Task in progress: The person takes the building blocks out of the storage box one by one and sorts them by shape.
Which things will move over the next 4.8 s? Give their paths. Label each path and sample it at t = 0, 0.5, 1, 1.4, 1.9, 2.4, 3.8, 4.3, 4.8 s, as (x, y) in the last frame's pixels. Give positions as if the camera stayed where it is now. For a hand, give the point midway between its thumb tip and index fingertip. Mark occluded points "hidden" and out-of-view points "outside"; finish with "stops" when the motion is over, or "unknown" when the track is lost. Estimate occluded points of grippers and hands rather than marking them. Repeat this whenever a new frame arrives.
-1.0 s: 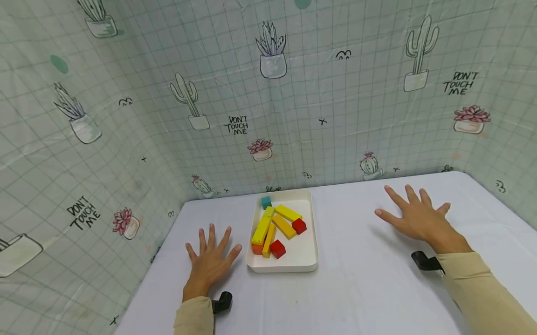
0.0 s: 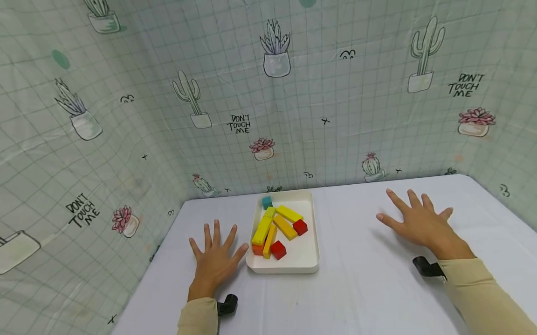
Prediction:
left hand: (243, 235) (247, 233) (251, 229) (256, 226) stops
right hand: (383, 202) (377, 203) (367, 205) (357, 207) (338, 206) (320, 202) (273, 217) (269, 217) (268, 217)

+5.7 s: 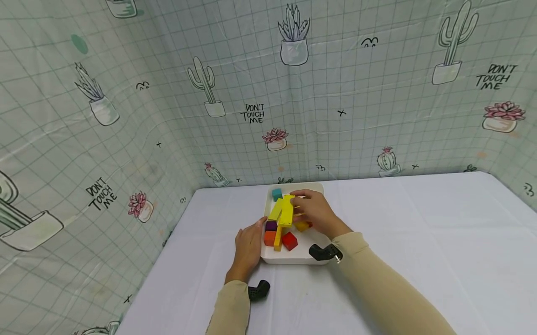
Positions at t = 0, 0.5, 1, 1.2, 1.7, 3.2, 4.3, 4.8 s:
long yellow block: (286, 211) (301, 212) (312, 207) (322, 206) (341, 207) (346, 213) stops
right hand: (292, 197) (303, 196) (316, 195) (324, 195) (344, 197) (347, 204) (351, 204) (353, 203)

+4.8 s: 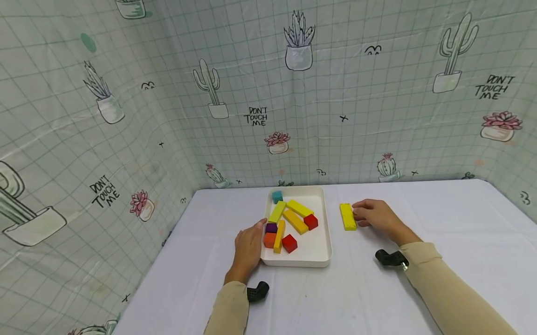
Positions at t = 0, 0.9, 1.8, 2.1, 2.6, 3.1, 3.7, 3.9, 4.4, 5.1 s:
long orange-yellow block: (279, 236) (279, 236) (279, 236) (279, 236) (279, 239) (281, 239) (283, 236) (282, 235) (287, 226) (297, 221)
right hand: (353, 207) (314, 205) (283, 221) (281, 223) (282, 225) (283, 225) (285, 220) (287, 218) (294, 212) (303, 208)

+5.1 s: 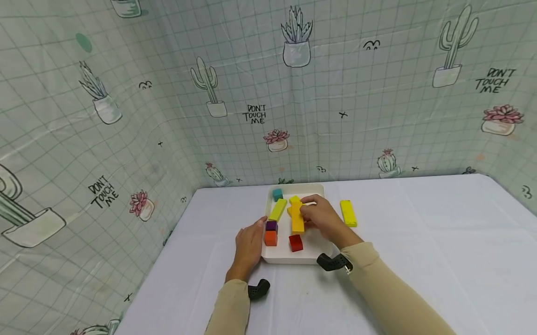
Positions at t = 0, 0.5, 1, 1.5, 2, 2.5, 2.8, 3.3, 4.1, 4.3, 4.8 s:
long orange-yellow block: (297, 219) (308, 215) (325, 210) (341, 207) (355, 204) (368, 205) (371, 210) (365, 213) (360, 213) stops
right hand: (303, 205) (312, 203) (327, 198) (344, 198) (356, 194) (367, 195) (370, 201) (365, 204) (362, 206) stops

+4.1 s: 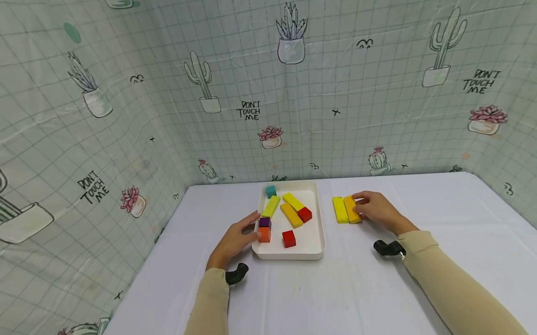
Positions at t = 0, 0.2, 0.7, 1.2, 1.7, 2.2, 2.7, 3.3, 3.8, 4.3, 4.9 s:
right hand: (354, 203) (355, 204) (354, 204) (346, 194) (316, 195) (300, 199) (291, 202) (292, 194) (294, 197) (295, 200) (295, 207)

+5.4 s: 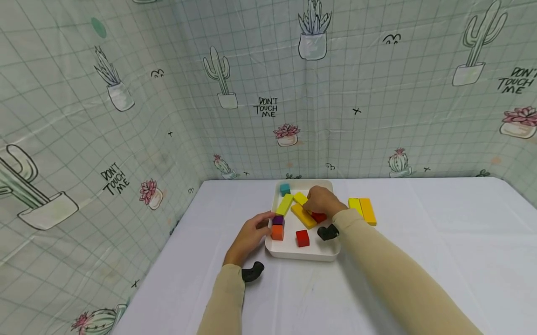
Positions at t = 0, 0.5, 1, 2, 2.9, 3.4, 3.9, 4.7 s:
long yellow block: (302, 200) (302, 201) (304, 193) (320, 192) (332, 198) (348, 202) (366, 201) (383, 208)
right hand: (308, 206) (305, 201) (307, 189) (323, 184) (336, 189) (350, 193) (369, 192) (385, 199)

